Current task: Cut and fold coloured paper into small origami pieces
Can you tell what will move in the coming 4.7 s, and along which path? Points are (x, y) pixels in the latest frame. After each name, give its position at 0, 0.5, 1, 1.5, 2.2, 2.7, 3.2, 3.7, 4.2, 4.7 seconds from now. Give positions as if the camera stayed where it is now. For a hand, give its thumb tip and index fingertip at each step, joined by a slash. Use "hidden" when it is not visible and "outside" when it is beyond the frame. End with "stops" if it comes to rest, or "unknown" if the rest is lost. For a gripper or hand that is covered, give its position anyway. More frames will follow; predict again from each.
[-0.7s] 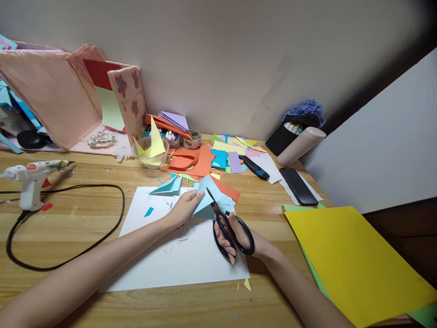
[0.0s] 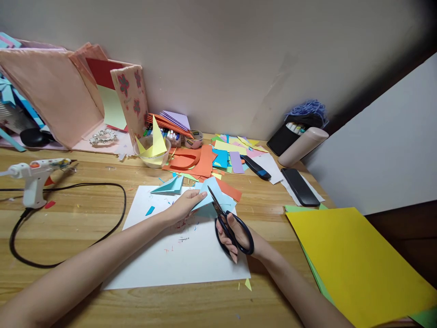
black scissors: (225, 222) (225, 224) (223, 223) (221, 221) (220, 219) (220, 215) (245, 193) (242, 187) (252, 193) (252, 193)
light blue folded paper triangle: (205, 195) (203, 201) (203, 202) (201, 204) (203, 206) (203, 206) (190, 183) stops
light blue paper sheet: hidden hidden hidden hidden (226, 203) (226, 203) (226, 203) (226, 203) (211, 202) (213, 200)
light blue paper strip: (223, 196) (223, 196) (224, 193) (221, 190) (220, 188) (217, 184) (229, 188) stops
left hand: (209, 192)/(199, 204) (205, 188)/(203, 201) (206, 190)/(203, 204) (205, 189)/(200, 203) (206, 191)/(199, 204) (208, 192)/(199, 205) (190, 184)/(185, 171) (202, 199)/(203, 191) (212, 218)/(205, 190) (209, 208)/(208, 191)
right hand: (228, 213)/(218, 232) (224, 214)/(217, 233) (227, 213)/(216, 233) (223, 215)/(215, 232) (225, 219)/(214, 232) (225, 216)/(215, 229) (245, 195)/(247, 201) (239, 198)/(237, 192) (218, 218)/(215, 196) (227, 205)/(218, 199)

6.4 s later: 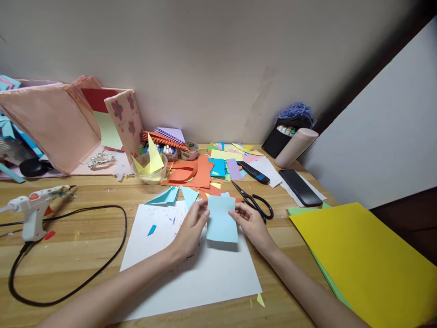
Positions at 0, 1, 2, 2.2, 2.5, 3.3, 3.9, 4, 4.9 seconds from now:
light blue paper sheet: (222, 220) (225, 218) (225, 218) (223, 218) (223, 218) (229, 217) (231, 212) stops
left hand: (207, 208)/(213, 204) (211, 201)/(208, 186) (220, 203)/(215, 212) (217, 201)/(219, 206) (219, 201)/(223, 205) (222, 203)/(225, 203) (227, 208)/(229, 210) (228, 210)/(229, 217) (224, 207)/(224, 217)
right hand: (230, 211)/(229, 211) (231, 207)/(229, 212) (229, 219)/(215, 206) (228, 220)/(214, 207) (229, 221)/(214, 208) (233, 212)/(227, 207) (234, 209)/(237, 212) (235, 208)/(239, 210) (230, 213)/(237, 220)

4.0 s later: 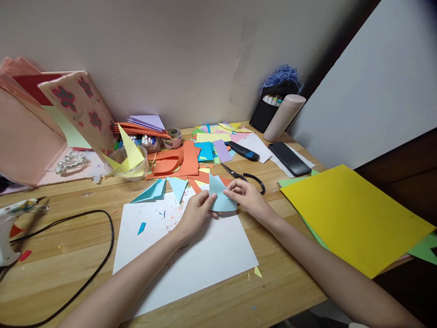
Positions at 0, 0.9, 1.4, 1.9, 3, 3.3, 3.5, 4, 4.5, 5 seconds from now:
light blue paper sheet: (221, 196) (219, 197) (223, 205) (225, 207) (218, 203) (218, 204) (218, 204) (217, 205) (222, 210) (216, 230)
left hand: (218, 195)/(220, 202) (213, 193)/(215, 202) (219, 200)/(217, 213) (221, 204)/(215, 219) (214, 194)/(213, 201) (215, 195)/(214, 202) (215, 195)/(214, 202) (214, 195)/(212, 204) (218, 200)/(213, 208) (221, 203)/(216, 206)
right hand: (224, 191)/(229, 193) (221, 197)/(229, 203) (224, 191)/(224, 198) (225, 188)/(225, 196) (231, 182)/(229, 189) (231, 182)/(230, 189) (231, 181)/(232, 191) (223, 191)/(227, 202) (227, 184)/(229, 195) (215, 214)/(223, 218)

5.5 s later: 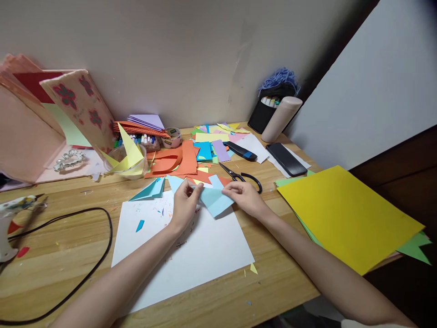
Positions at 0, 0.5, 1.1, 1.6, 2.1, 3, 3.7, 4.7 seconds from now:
black scissors: (239, 178) (239, 178) (237, 180) (231, 185) (222, 206) stops
light blue paper sheet: (216, 200) (223, 205) (209, 183) (197, 175) (199, 177) (199, 177) (197, 175) (200, 178)
left hand: (202, 185)/(197, 194) (216, 199)/(214, 207) (201, 184)/(200, 197) (189, 180)/(194, 194) (192, 181)/(194, 195) (192, 181)/(194, 195) (190, 181)/(191, 196) (194, 181)/(194, 197)
right hand: (223, 191)/(224, 197) (228, 192)/(231, 198) (244, 188)/(246, 183) (243, 177)/(227, 195) (230, 197)/(221, 216) (231, 195)/(221, 215) (221, 197)/(222, 211) (226, 195)/(219, 215)

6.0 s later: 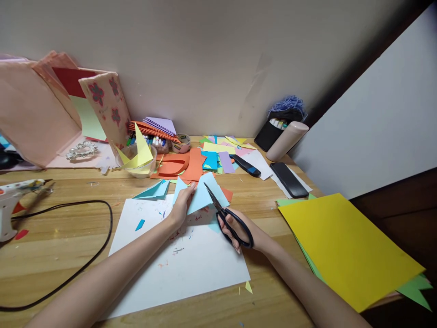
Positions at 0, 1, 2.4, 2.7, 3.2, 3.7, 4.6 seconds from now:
black scissors: (225, 217) (221, 218) (235, 200) (245, 192) (252, 195) stops
light blue paper sheet: (203, 194) (203, 200) (204, 200) (204, 199) (216, 221) (217, 224) (224, 213)
light blue paper offcut: (218, 194) (217, 193) (216, 205) stops
left hand: (197, 183)/(203, 202) (200, 188)/(195, 201) (204, 188)/(198, 201) (202, 187)/(201, 198) (217, 207)/(212, 215) (218, 213)/(216, 218) (213, 210)/(209, 217)
right hand: (226, 214)/(222, 226) (222, 217)/(216, 228) (229, 199)/(231, 208) (245, 195)/(251, 196) (222, 207)/(220, 207) (222, 214)/(224, 217) (233, 201)/(231, 209)

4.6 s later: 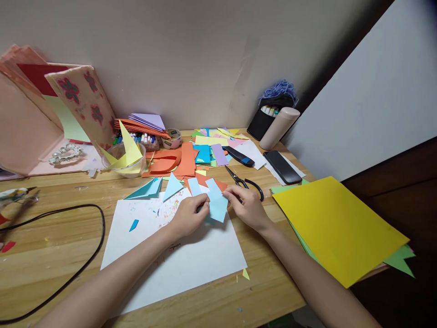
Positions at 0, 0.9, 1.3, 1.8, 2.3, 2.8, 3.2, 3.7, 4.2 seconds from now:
light blue paper sheet: (217, 207) (212, 196) (205, 200) (215, 181) (228, 170) (232, 168) stops
light blue paper rectangle: (212, 215) (212, 215) (212, 215) (212, 215) (212, 215) (212, 215) (212, 215) (212, 211) (202, 160)
light blue paper offcut: (211, 199) (211, 199) (211, 199) (211, 199) (211, 199) (211, 199) (211, 199) (212, 196) (206, 169)
orange paper sheets: (174, 160) (174, 160) (174, 160) (174, 160) (176, 156) (202, 149) (202, 143) (207, 141) (207, 141)
bright blue folded paper: (202, 154) (202, 154) (202, 154) (202, 154) (202, 154) (224, 145) (226, 141) (232, 139) (232, 139)
lilac paper strip: (219, 155) (219, 155) (219, 155) (219, 155) (219, 155) (233, 152) hidden hidden hidden
left hand: (207, 204)/(203, 212) (203, 192)/(200, 208) (201, 190)/(207, 191) (210, 208)/(199, 184) (207, 177)/(183, 159) (222, 164)/(208, 151) (220, 151)/(213, 139) (220, 234)/(227, 201) (218, 182)/(210, 164)
right hand: (225, 194)/(225, 201) (221, 190)/(222, 193) (213, 200)/(213, 199) (226, 183)/(228, 183) (240, 173)/(240, 174) (243, 171)/(243, 172) stops

